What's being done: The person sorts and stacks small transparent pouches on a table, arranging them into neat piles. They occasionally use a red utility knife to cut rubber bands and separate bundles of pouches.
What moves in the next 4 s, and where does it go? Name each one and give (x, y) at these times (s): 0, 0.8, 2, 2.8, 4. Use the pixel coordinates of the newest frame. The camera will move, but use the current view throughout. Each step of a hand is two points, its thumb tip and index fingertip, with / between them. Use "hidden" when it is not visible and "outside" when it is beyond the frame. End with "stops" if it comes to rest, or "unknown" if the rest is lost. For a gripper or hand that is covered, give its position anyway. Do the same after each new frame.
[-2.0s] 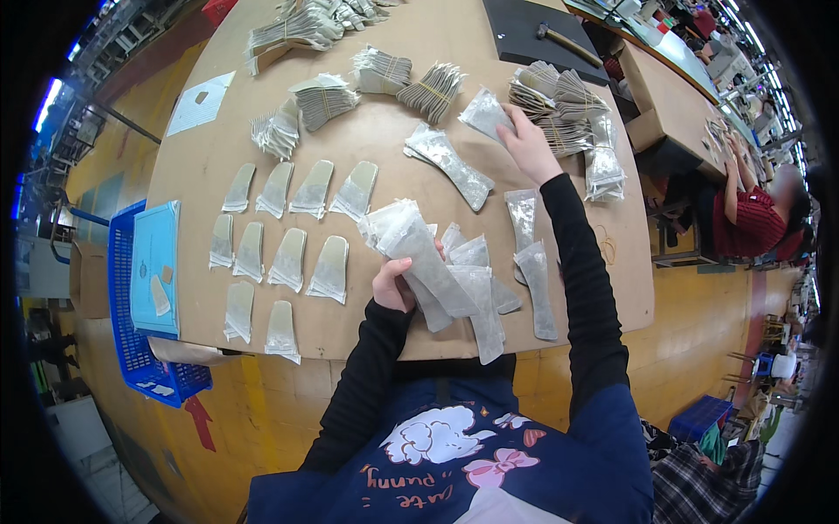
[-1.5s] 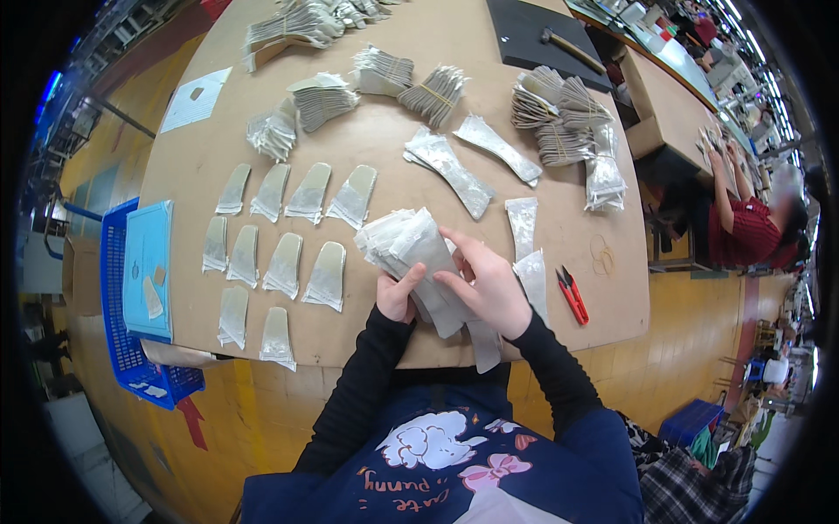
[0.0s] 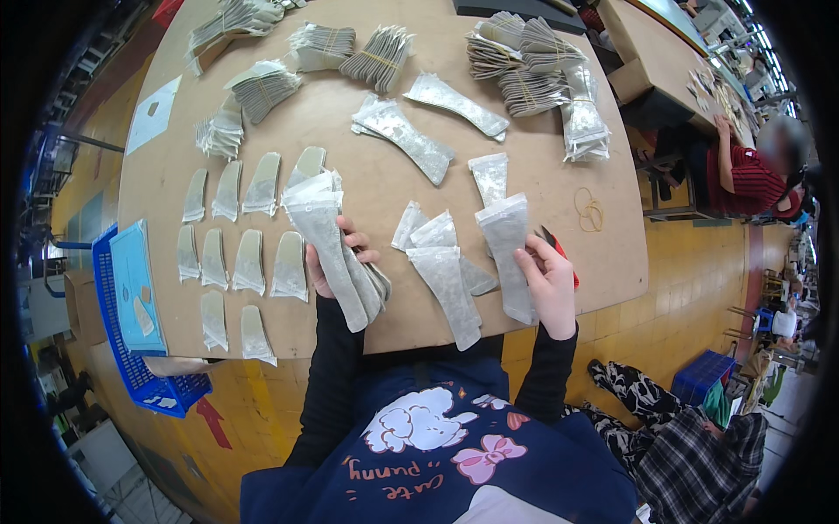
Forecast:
stack of silvery pouches: (333, 249) (384, 245) (380, 243) (352, 236) (347, 247)
silvery flared pouch: hidden (455, 265) (596, 164) (543, 137) (548, 176)
left hand: (300, 249)/(325, 211) (390, 259)/(378, 220) (381, 257)/(394, 221) (341, 248)/(352, 205) (335, 255)/(347, 221)
right hand: (517, 254)/(517, 242) (479, 259)/(480, 235) (608, 171)/(623, 142) (549, 158)/(561, 135) (474, 227)/(476, 218)

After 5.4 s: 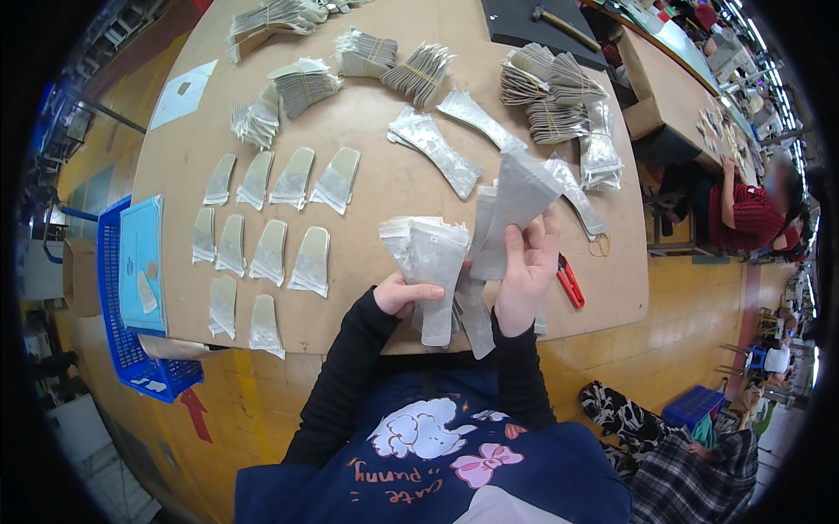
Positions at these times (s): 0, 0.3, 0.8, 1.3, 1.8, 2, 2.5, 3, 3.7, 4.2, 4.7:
stack of silvery pouches: (426, 269) (424, 265) (379, 267) (389, 241) (396, 244) (372, 240) (366, 238) (385, 241) (402, 259) (388, 286) (366, 276)
small bunch of silvery pouches: (511, 210) (514, 226) (507, 205) (395, 178) stops
silvery flared pouch: hidden hidden hidden hidden (426, 241) (553, 221) (580, 279) (461, 303) (446, 325) (428, 324) (428, 324)
left hand: (440, 296)/(459, 254) (438, 293)/(453, 250) (370, 279)/(388, 238) (371, 243)/(407, 207) (407, 256)/(413, 227) (368, 243)/(392, 210) (338, 232)/(373, 200) (372, 239)/(398, 213) (407, 271)/(406, 240) (393, 303)/(383, 265) (350, 275)/(384, 262)
right hand: (514, 228)/(536, 202) (537, 241)/(541, 217) (512, 210)/(527, 176) (471, 216)/(473, 188) (443, 252)/(451, 232) (550, 233)/(552, 222) (586, 287)/(586, 276) (472, 312)/(475, 296) (445, 322)/(447, 296) (426, 309)/(430, 284) (560, 261)/(548, 256)

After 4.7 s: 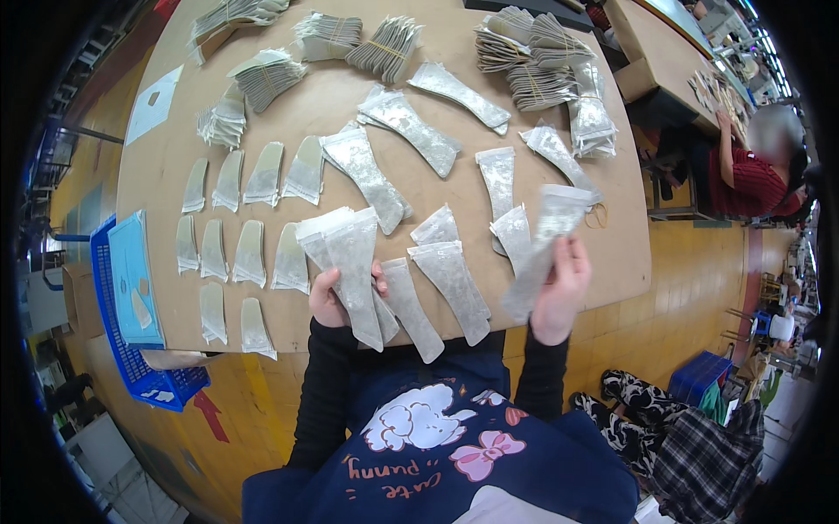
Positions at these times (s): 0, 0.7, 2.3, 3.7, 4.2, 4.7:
stack of silvery pouches: (347, 269) (364, 269) (353, 272) (358, 256) stops
silvery flared pouch: (544, 249) (432, 260) (448, 274) (592, 180) (548, 155) (562, 166)
silvery flared pouch: (455, 288) hidden (447, 278) (593, 183) (547, 157) hidden
left hand: (330, 270)/(366, 251) (357, 275)/(379, 247) (338, 277)/(358, 257) (334, 258)/(363, 224) (324, 260)/(357, 219) (349, 264)/(361, 240)
right hand: (553, 239)/(540, 233) (444, 264)/(441, 255) (451, 298)/(470, 243) (589, 202)/(604, 173) (551, 191)/(558, 148) (391, 291)/(382, 248)

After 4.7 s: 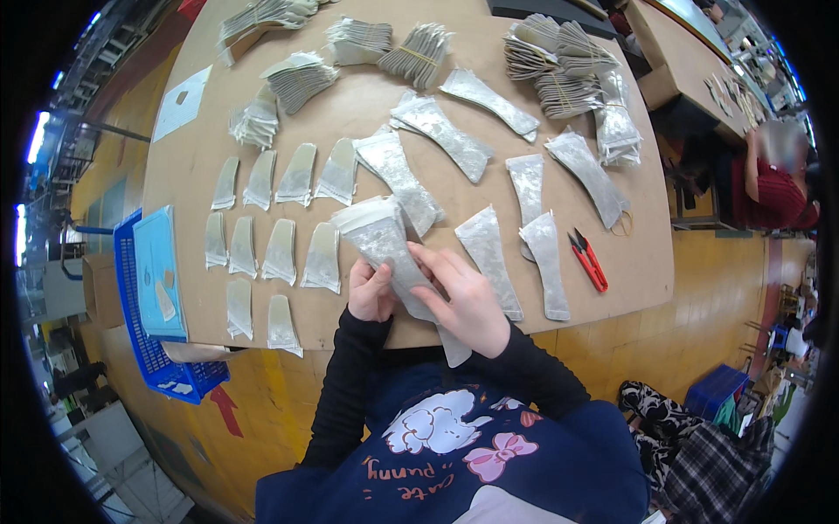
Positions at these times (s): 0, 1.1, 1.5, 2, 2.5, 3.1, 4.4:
stack of silvery pouches: (389, 253) (341, 273) (349, 273) (368, 273) (369, 274) (372, 271) (385, 250)
silvery flared pouch: hidden (533, 269) (578, 249) (519, 185) (599, 222) (579, 159) (586, 176)
silvery flared pouch: (527, 187) (527, 187) (527, 187) (521, 188) (601, 225) (579, 162) hidden
left hand: (380, 265)/(391, 242) (321, 262)/(336, 222) (319, 263)/(346, 224) (330, 266)/(368, 232) (335, 267)/(371, 232) (344, 273)/(376, 236) (365, 257)/(386, 235)
right hand: (421, 292)/(414, 250) (537, 283)/(537, 259) (583, 262)/(586, 237) (514, 202)/(548, 170) (566, 229)/(594, 193) (579, 193)/(596, 163) (631, 253)/(632, 236)

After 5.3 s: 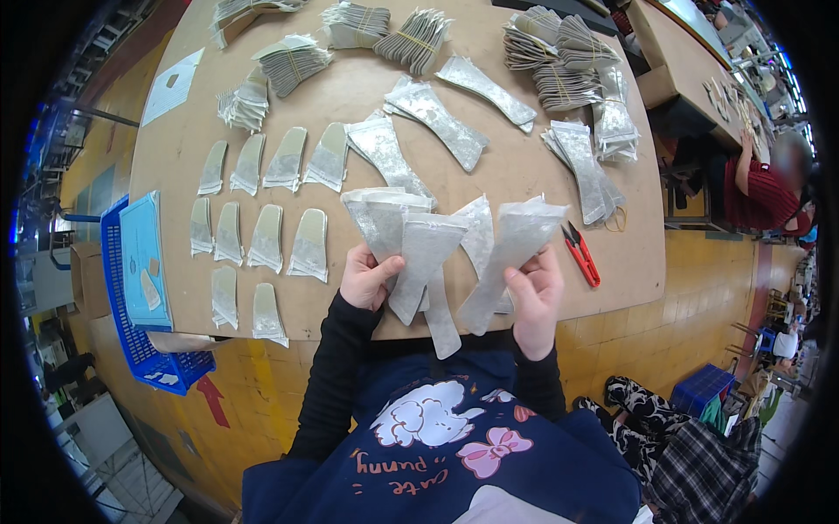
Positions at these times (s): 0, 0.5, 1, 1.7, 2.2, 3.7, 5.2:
stack of silvery pouches: (400, 246) (399, 236) (398, 241) (386, 235) (390, 234) (343, 224) (342, 256)
silvery flared pouch: (540, 247) (540, 247) (540, 247) (540, 247) (540, 247) (540, 247) (466, 255)
small bunch of silvery pouches: (511, 259) (423, 267) (431, 256) (628, 171) (585, 156) stops
pile of silvery flared pouches: hidden hidden hidden hidden hidden (409, 237) (429, 280)
left hand: (397, 261)/(400, 236) (397, 258)/(402, 231) (397, 267)/(408, 239) (379, 244)/(395, 228) (365, 235)/(393, 218) (326, 238)/(346, 213) (343, 263)/(334, 213)
right hand: (506, 271)/(514, 233) (437, 290)/(435, 266) (442, 273)/(437, 248) (639, 168)/(653, 149) (582, 170)/(619, 144) (427, 285)/(419, 244) (454, 287)/(470, 229)

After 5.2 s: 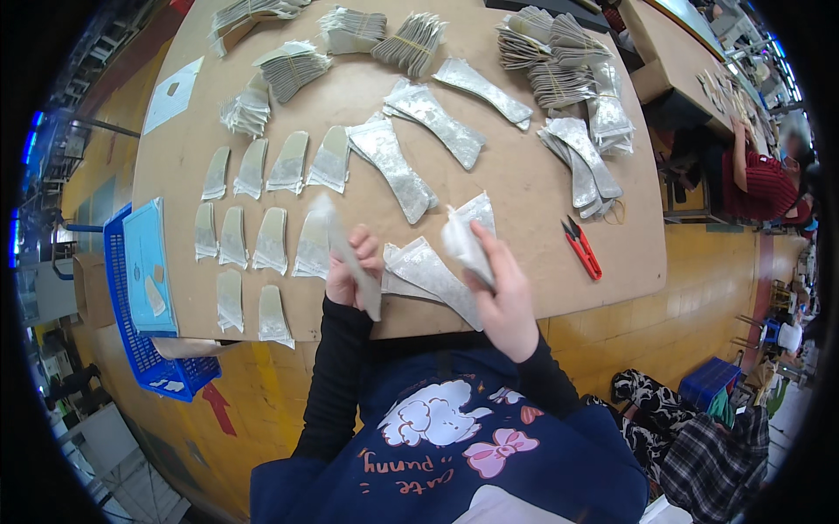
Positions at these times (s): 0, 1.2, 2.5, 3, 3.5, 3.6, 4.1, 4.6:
silvery flared pouch: (478, 214) (509, 204) hidden hidden hidden hidden hidden hidden
pile of silvery flared pouches: (430, 278) (430, 278) (481, 225) (513, 200) (523, 212) (509, 204) (499, 204) (499, 204)
left hand: (347, 262)/(337, 214) (423, 317)/(429, 292) (384, 305)/(390, 283) (411, 265)/(419, 249) (415, 266)/(425, 251) (416, 266)/(425, 252) (409, 269)/(420, 255) (417, 273)/(425, 259)
right hand: (457, 283)/(471, 226) (509, 232)/(515, 219) (502, 250)/(504, 221) (520, 233)/(538, 179) (521, 227)/(542, 194) (501, 223)/(531, 191) (476, 266)/(465, 239) unknown

